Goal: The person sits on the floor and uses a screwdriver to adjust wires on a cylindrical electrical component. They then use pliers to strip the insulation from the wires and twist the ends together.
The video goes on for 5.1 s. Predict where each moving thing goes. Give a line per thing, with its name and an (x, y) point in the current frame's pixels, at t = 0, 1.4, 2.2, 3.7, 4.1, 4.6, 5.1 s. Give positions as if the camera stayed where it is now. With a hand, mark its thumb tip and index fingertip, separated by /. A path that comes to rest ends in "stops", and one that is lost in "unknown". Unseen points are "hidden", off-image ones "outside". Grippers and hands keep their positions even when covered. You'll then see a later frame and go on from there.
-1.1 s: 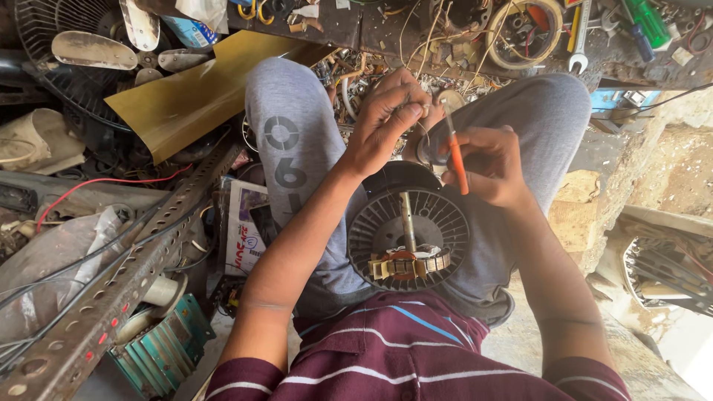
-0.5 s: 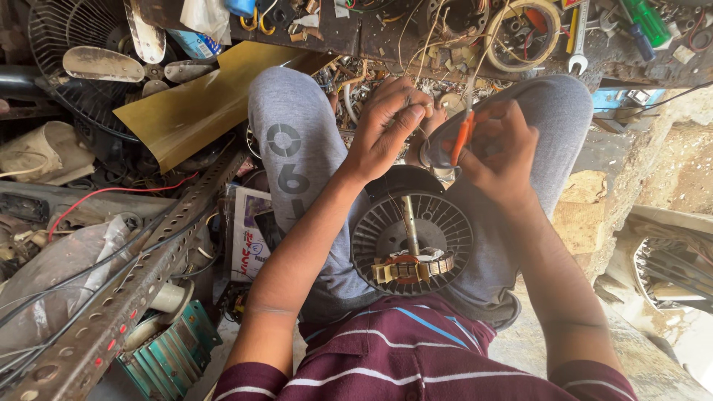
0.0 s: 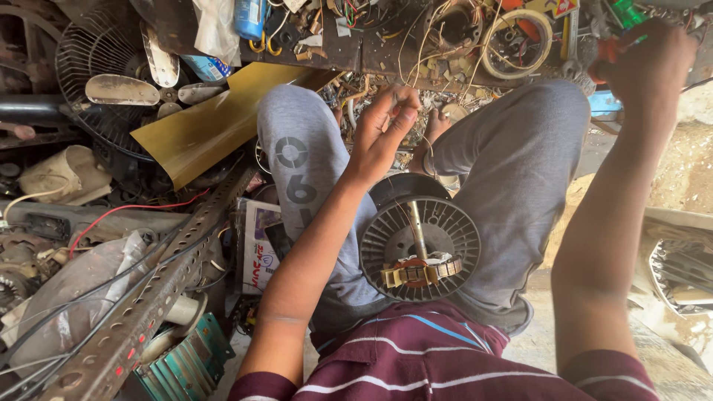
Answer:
orange-handled scissors: (605, 53) (590, 52) stops
thin motor lead wires: (414, 105) (426, 116) (422, 118) (420, 114) (425, 115) (424, 116) (417, 123)
left hand: (414, 110)/(418, 107) (422, 117)/(422, 113) (418, 115)/(420, 115) (421, 119)/(411, 110) (424, 121)/(419, 116) (421, 124)/(415, 118) (419, 127)/(413, 119)
right hand: (605, 55)/(615, 57) (432, 119)/(437, 119) (431, 117)/(433, 116) (431, 111)/(428, 117) (433, 111)/(430, 113) (432, 112)/(428, 115) (423, 115)/(421, 120)

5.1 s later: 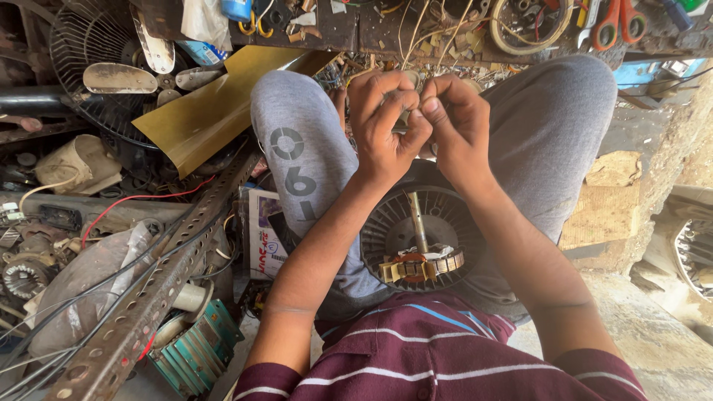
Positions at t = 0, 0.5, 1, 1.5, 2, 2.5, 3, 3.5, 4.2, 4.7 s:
left hand: (422, 112)/(415, 103) (425, 108)/(413, 103) (424, 111)/(415, 105) (424, 114)/(416, 106) (419, 109)/(415, 104) (422, 114)/(419, 109) (425, 111)/(415, 108) (424, 112)/(415, 110) (417, 107)/(409, 100) (408, 110)/(402, 103)

